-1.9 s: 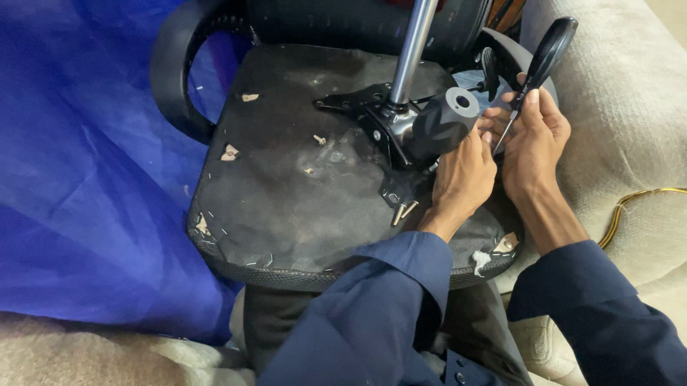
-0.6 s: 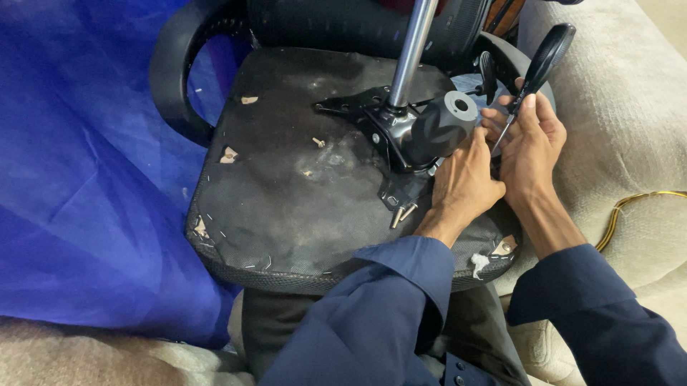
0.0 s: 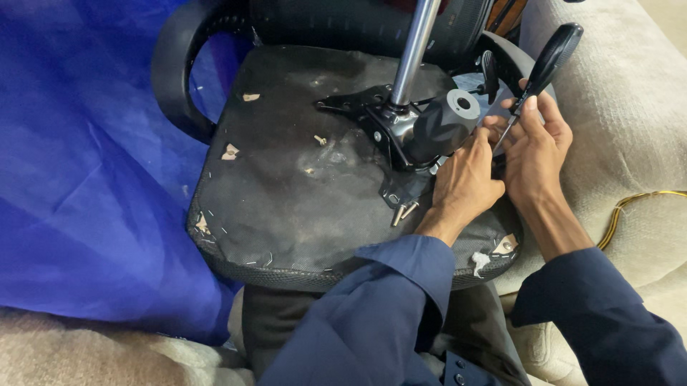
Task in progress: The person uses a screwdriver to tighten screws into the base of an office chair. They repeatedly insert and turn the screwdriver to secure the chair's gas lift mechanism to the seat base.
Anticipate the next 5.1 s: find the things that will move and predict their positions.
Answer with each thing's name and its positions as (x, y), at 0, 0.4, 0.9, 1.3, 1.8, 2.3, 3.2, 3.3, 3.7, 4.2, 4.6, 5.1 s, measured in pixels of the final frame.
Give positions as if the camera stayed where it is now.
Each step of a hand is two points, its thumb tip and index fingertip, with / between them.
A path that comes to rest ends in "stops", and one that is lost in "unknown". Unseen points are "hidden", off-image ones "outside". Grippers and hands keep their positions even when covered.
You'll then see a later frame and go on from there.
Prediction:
black-handled screwdriver: (534, 84) (524, 85) (523, 83) (515, 81) (514, 85) (514, 86) (530, 91) (526, 85) (522, 88) (522, 88) (514, 86) (520, 89)
left hand: (494, 182)/(488, 141) (502, 148)/(492, 130) (495, 151)/(494, 144) (490, 152)/(489, 140) (497, 141)/(488, 132) (497, 148)/(492, 143) (495, 148)/(492, 145) (485, 154)/(491, 132) (488, 156)/(492, 141) (494, 152)/(492, 141) (498, 141)/(491, 130) (497, 152)/(495, 148)
right hand: (533, 99)/(521, 85) (509, 106)/(517, 87) (518, 95)/(509, 78) (498, 98)/(502, 86) (489, 113)/(506, 87) (504, 105)/(496, 89) (494, 110)/(502, 94) (509, 96)/(502, 85) (492, 113)/(499, 92) (497, 111)/(501, 93) (503, 107)/(502, 87) (510, 108)/(507, 88)

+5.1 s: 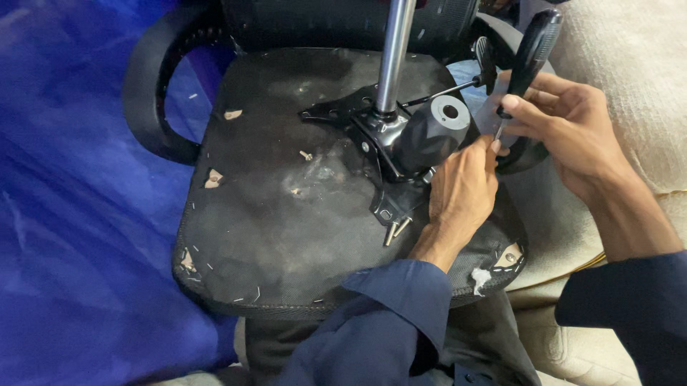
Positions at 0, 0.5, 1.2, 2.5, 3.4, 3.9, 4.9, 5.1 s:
black-handled screwdriver: (521, 80) (511, 79) (527, 83) (526, 80) (512, 77) (495, 78) (491, 80) (482, 83)
left hand: (499, 152)/(496, 146) (494, 149)/(497, 149) (506, 150)/(488, 142) (497, 145)/(496, 144) (495, 139)/(485, 140) (491, 143)/(486, 147) (487, 165)/(489, 144) (496, 151)/(473, 133)
right hand: (510, 104)/(505, 80) (508, 104)/(500, 82) (500, 107)/(505, 94) (500, 101)/(505, 89) (497, 97)/(495, 86) (493, 99)/(487, 82) (494, 87)/(476, 73) (470, 105)/(472, 84)

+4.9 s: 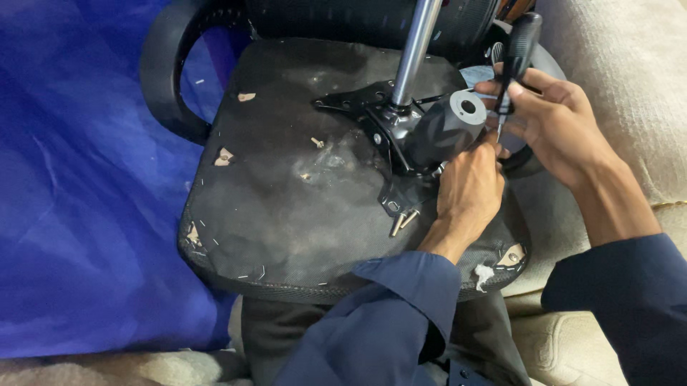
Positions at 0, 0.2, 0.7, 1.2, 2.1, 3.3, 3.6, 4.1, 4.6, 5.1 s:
black-handled screwdriver: (512, 80) (502, 84) (533, 82) (528, 74) (530, 76) (528, 80) (516, 79) (517, 77) (523, 79) (526, 80)
left hand: (499, 165)/(503, 145) (509, 152)/(487, 133) (490, 147)/(487, 147) (494, 134)/(490, 127) (503, 147)/(499, 137) (501, 165)/(506, 147) (512, 149)/(493, 128) (505, 163)/(505, 145) (503, 161)/(507, 140) (501, 161)/(509, 147)
right hand: (515, 87)/(498, 73) (488, 105)/(492, 85) (530, 71)/(520, 65) (520, 76)/(512, 62) (509, 84)/(519, 69) (522, 86)/(514, 68) (491, 99)/(503, 90) (506, 91)/(509, 78) (520, 92)/(511, 75) (527, 90)/(513, 79)

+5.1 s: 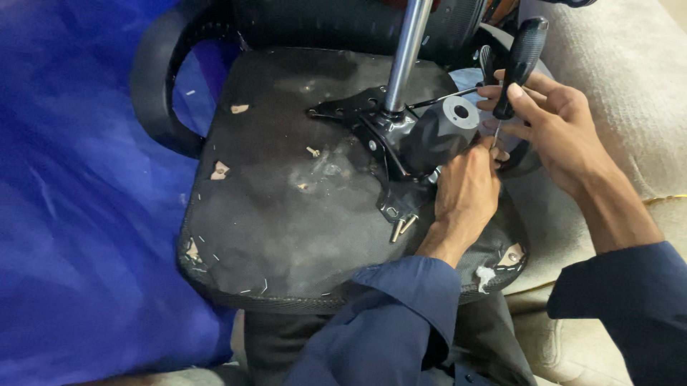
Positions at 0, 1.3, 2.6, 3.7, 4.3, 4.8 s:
black-handled screwdriver: (513, 85) (517, 85) (524, 87) (520, 83) (528, 86) (533, 88)
left hand: (493, 164)/(501, 150) (505, 156)/(493, 139) (499, 153)/(503, 145) (499, 151)/(500, 147) (496, 165)/(504, 145) (502, 152)/(504, 149)
right hand: (515, 94)/(501, 84) (500, 98)/(514, 78) (499, 95)/(500, 80) (506, 94)/(499, 84) (518, 93)/(512, 75) (506, 93)/(512, 83)

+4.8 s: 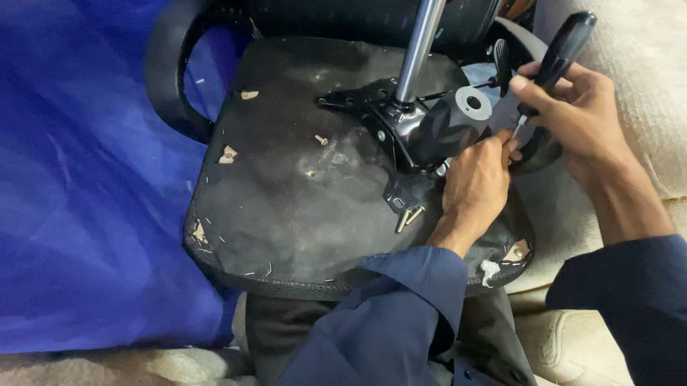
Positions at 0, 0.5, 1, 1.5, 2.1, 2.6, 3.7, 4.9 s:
black-handled screwdriver: (545, 81) (542, 81) (538, 82) (537, 79) (538, 83) (526, 81) (529, 79) (536, 82)
left hand: (510, 147)/(512, 145) (512, 149)/(512, 137) (507, 151)/(509, 128) (519, 147)/(509, 134) (512, 139)/(509, 132) (511, 137)/(508, 133) (510, 149)/(512, 125) (515, 147)/(506, 131)
right hand: (517, 87)/(523, 76) (506, 93)/(520, 80) (510, 101)/(526, 83) (512, 92)/(534, 83) (514, 99)/(540, 96) (521, 93)/(527, 76) (531, 86)/(531, 68) (530, 92)/(531, 82)

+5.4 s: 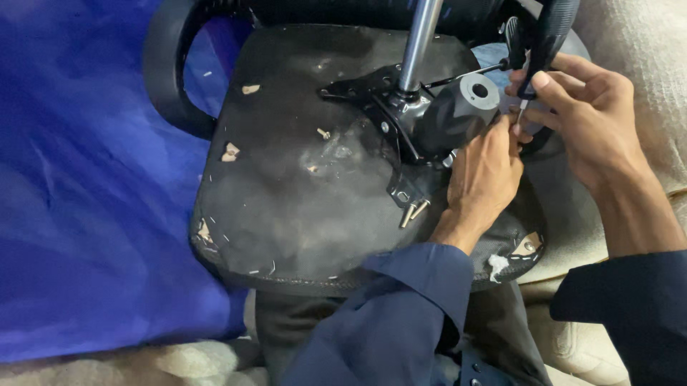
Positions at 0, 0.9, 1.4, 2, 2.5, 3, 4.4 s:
black-handled screwdriver: (538, 65) (558, 68) (566, 72) (550, 66) (552, 66) (555, 65) (559, 66)
left hand: (520, 133)/(522, 125) (519, 137)/(526, 126) (527, 132)/(528, 128) (522, 135)/(520, 133) (518, 142)/(521, 124) (517, 148)/(518, 118) (527, 132)/(521, 128)
right hand: (540, 80)/(532, 62) (545, 85)/(544, 66) (539, 83)/(544, 75) (558, 72)/(539, 66) (549, 75)/(541, 70) (545, 76)/(541, 63) (532, 83)/(538, 70)

